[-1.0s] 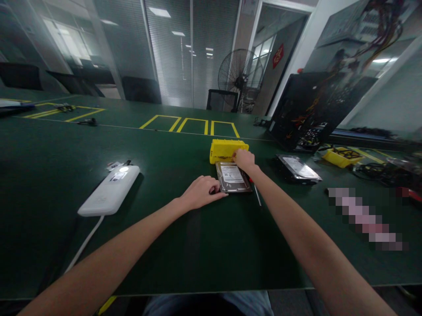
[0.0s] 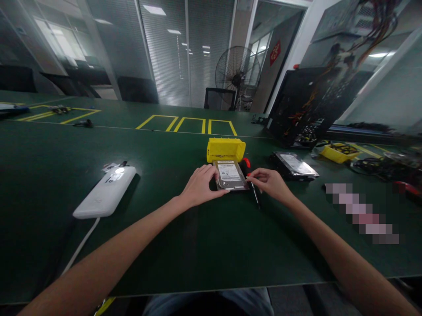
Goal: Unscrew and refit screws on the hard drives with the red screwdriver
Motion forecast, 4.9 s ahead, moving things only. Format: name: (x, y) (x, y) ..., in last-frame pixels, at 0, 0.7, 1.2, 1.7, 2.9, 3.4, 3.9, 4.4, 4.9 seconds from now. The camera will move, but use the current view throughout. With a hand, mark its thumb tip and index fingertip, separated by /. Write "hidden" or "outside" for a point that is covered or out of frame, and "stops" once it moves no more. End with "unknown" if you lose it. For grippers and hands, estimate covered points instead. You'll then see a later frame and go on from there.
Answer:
left hand: (227, 191)/(217, 183) (248, 192)/(250, 184) stops
right hand: (248, 179)/(249, 179) (251, 186)/(249, 185) (250, 189)/(246, 187) (249, 188)/(246, 186) (249, 188)/(245, 187) (251, 188)/(247, 186) (251, 189)/(246, 188) (250, 188)/(248, 188) (253, 188)/(249, 187)

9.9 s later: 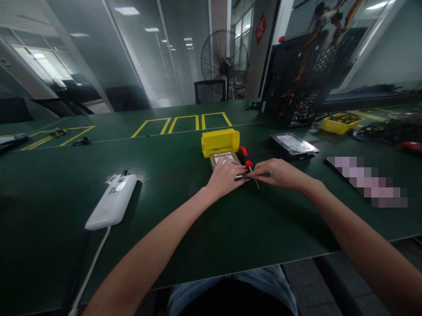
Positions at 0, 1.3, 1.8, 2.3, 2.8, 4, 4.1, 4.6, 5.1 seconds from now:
red and black screwdriver: (248, 162) (256, 143) (261, 129) (263, 130) (263, 131) (259, 132) stops
right hand: (255, 179)/(247, 178) (251, 134)/(251, 138) (258, 131)/(256, 122) (261, 128)/(258, 121) (260, 128)/(259, 122) (252, 134)/(256, 123) (252, 135)/(256, 123) (252, 135)/(255, 125) (252, 136)/(254, 126)

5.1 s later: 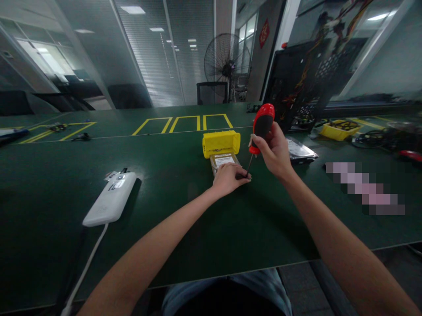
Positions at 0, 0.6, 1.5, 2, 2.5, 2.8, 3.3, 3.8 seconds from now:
red and black screwdriver: (259, 135) (259, 135) (258, 136) (260, 136) (261, 134) (264, 134) (268, 132) (263, 135)
right hand: (253, 139)/(256, 129) (251, 141)/(256, 127) (250, 142)/(256, 128) (252, 139)/(258, 133) (254, 136)/(257, 124) (258, 133)/(264, 117) (261, 131)/(271, 111) (257, 134)/(266, 111)

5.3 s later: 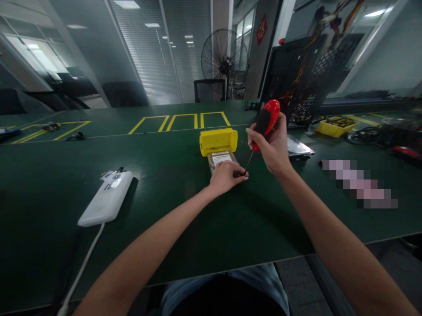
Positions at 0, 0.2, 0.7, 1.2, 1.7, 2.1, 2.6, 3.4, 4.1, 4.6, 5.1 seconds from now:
right hand: (252, 132)/(263, 116) (252, 131)/(264, 116) (251, 131)/(263, 113) (260, 127)/(256, 114) (251, 132)/(261, 120) (253, 129)/(260, 113) (252, 131)/(261, 112) (253, 129)/(260, 110) stops

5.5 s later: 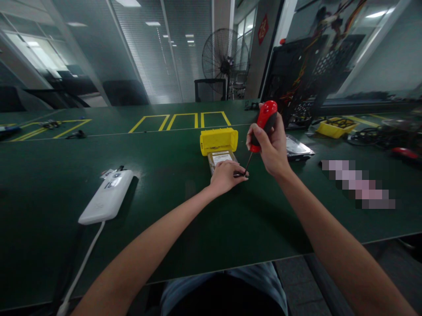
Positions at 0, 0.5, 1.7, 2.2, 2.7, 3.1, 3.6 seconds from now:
red and black screwdriver: (260, 133) (260, 133) (268, 133) (272, 131) stops
left hand: (246, 178)/(248, 174) (247, 178)/(248, 175) (247, 177)/(248, 174) (246, 178)/(248, 174) (247, 177)/(248, 174) (248, 176)/(249, 174) (222, 152)/(223, 152)
right hand: (256, 129)/(259, 111) (255, 130)/(258, 111) (256, 126)/(272, 105) (262, 124)/(279, 103) (261, 123)/(278, 103) (264, 122)/(279, 101) (265, 121)/(281, 106)

